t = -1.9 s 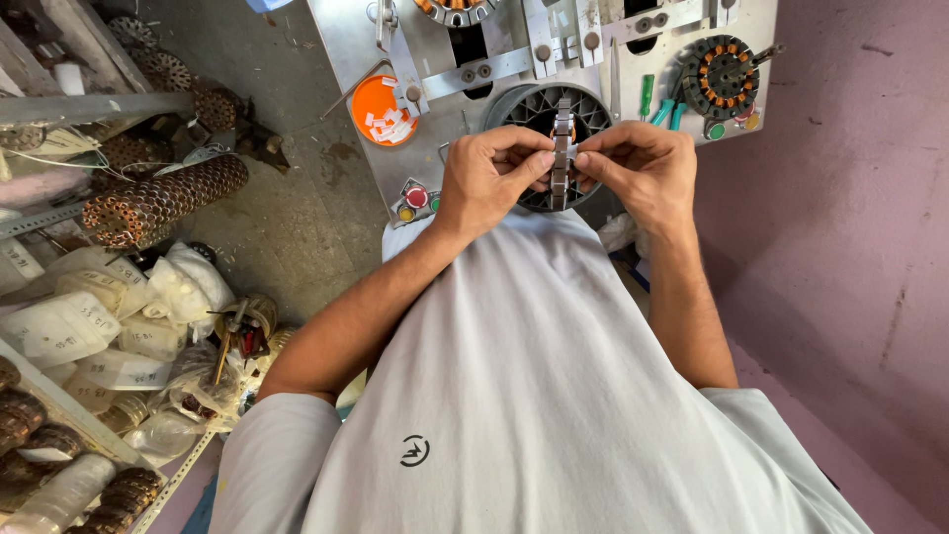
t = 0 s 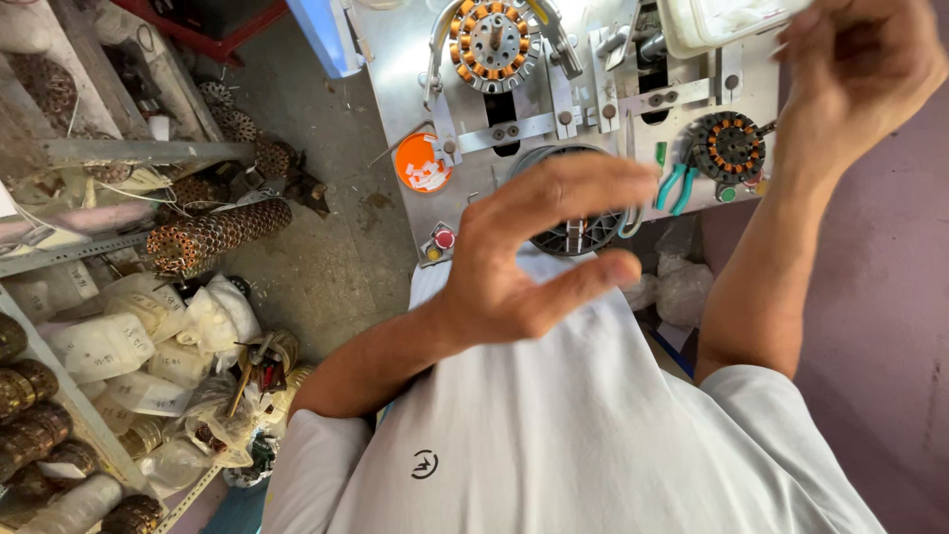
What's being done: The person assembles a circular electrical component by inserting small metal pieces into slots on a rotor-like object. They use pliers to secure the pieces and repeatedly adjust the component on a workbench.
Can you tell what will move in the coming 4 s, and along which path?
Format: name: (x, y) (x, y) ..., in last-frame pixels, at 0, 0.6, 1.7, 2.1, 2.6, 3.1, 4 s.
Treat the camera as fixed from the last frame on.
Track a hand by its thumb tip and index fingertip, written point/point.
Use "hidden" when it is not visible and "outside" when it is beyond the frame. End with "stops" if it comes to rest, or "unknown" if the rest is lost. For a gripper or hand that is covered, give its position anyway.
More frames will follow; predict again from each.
blue-handled scissors: (629, 212) (643, 181) (606, 268) (606, 263) (654, 232) (646, 179) (661, 179)
small white insulation strip: hidden (600, 209) (566, 153) (565, 153) (569, 164) (590, 207) (603, 237)
left hand: (619, 287)/(641, 213) (600, 216)/(592, 222) (577, 157)/(567, 140) (576, 161)/(568, 146) (580, 176)/(571, 158) (590, 210)/(588, 206) (592, 246)/(595, 239)

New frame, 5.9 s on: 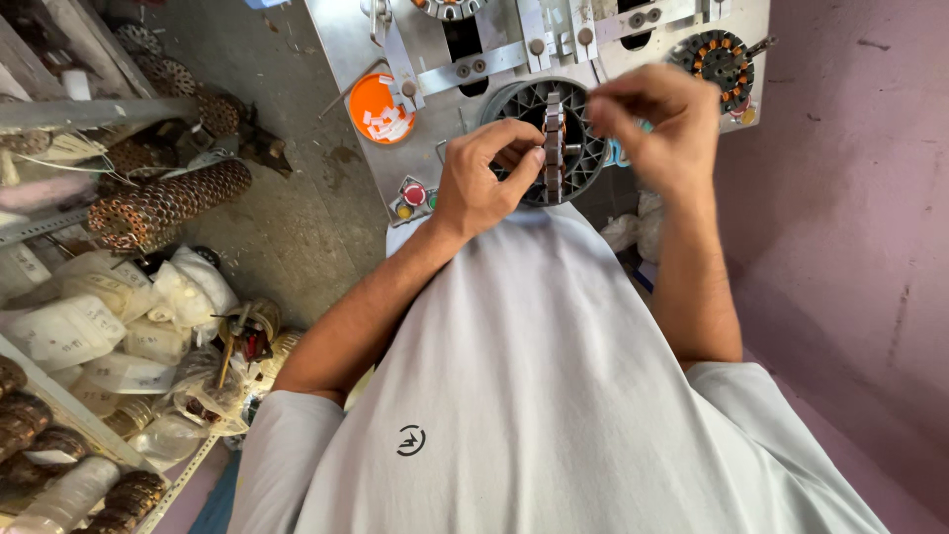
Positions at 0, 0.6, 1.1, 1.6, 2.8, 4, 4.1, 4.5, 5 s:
copper-wound stator with steel shaft: (555, 148) (565, 163) (557, 177) stops
blue-handled scissors: (605, 92) (605, 92) (605, 92) (609, 112) (577, 229) (596, 160) (598, 157) hidden hidden
small white insulation strip: hidden hidden hidden (553, 151) (538, 110) (523, 160) (521, 157) (581, 180) (562, 177)
left hand: (537, 150)/(538, 139) (512, 167)/(506, 144) (571, 143)/(557, 94) (546, 153)/(549, 160) (549, 123)/(542, 101) (527, 162)/(526, 158) (522, 158)/(521, 156) (576, 185)/(573, 175) (546, 187)/(546, 180)

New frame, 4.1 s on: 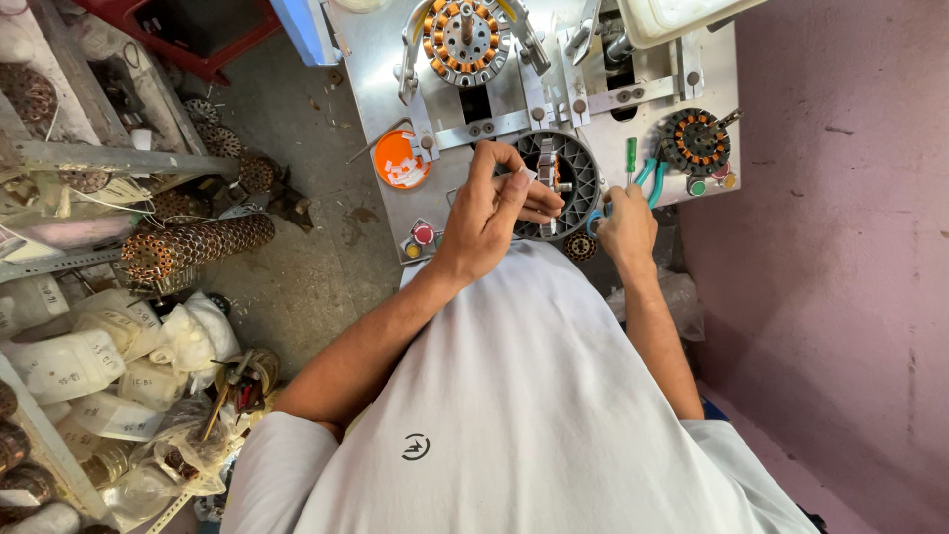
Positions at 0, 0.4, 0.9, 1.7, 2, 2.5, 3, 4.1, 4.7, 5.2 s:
copper-wound stator with steel shaft: (547, 181) (547, 181) (547, 181) (552, 173) (549, 185) (556, 174) (556, 174) (558, 180) (553, 175) (552, 158)
blue-handled scissors: (599, 205) hidden hidden (600, 182) stops
small white insulation strip: (526, 174) (576, 197) (561, 195) (565, 176) (565, 191) (564, 218) (558, 216) (567, 180) hidden hidden
left hand: (527, 172)/(526, 175) (571, 196)/(568, 188) (546, 201)/(547, 194) (567, 241)/(557, 139) (567, 243)/(554, 146) (554, 220)/(557, 201) (548, 220)/(548, 217) (543, 183)/(546, 174) (540, 181)/(541, 174) (537, 221)/(549, 170)
right hand: (601, 214)/(607, 200) (589, 201)/(590, 195) (567, 202)/(572, 193) (570, 175)/(574, 163) (569, 190)/(566, 177) (577, 220)/(582, 209) (561, 223)/(568, 204) (581, 183)/(585, 165) (570, 186)/(574, 173) unknown

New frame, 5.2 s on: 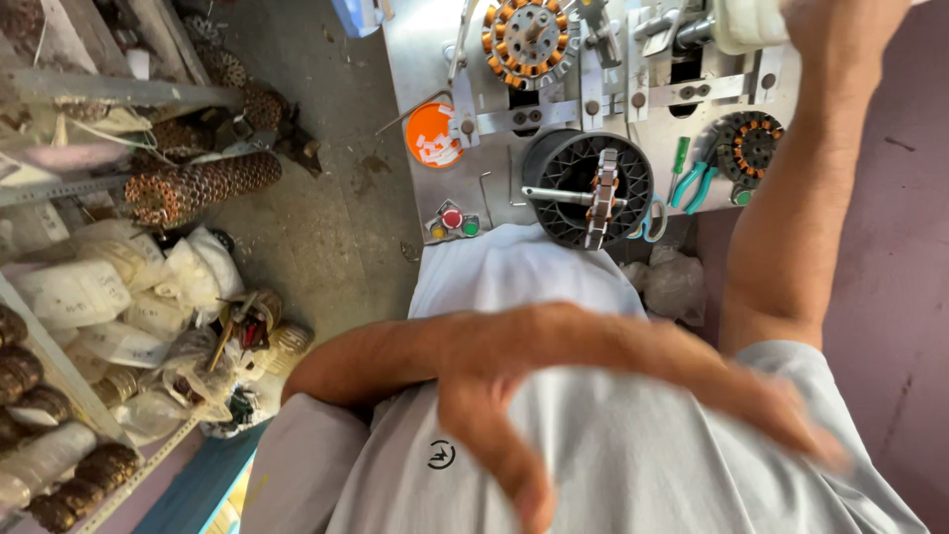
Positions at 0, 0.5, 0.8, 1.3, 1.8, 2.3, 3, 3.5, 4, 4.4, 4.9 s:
blue-handled scissors: (649, 211) (649, 211) (649, 211) (640, 188) (701, 274) (614, 280) (655, 259) (650, 175) (682, 211) stops
small white insulation strip: hidden hidden (647, 226) (634, 229) (600, 176) (595, 176) (607, 187) (608, 226) (619, 237) (633, 240) (631, 231)
left hand: (604, 303)/(627, 254) (641, 250)/(645, 180) (642, 233)/(647, 219) (621, 234)/(627, 221) (602, 190)/(599, 165) (602, 185)/(600, 164) (610, 201)/(607, 183) (601, 229)/(606, 216) (605, 225)/(609, 213) (622, 251)/(623, 236) (616, 245)/(628, 229)

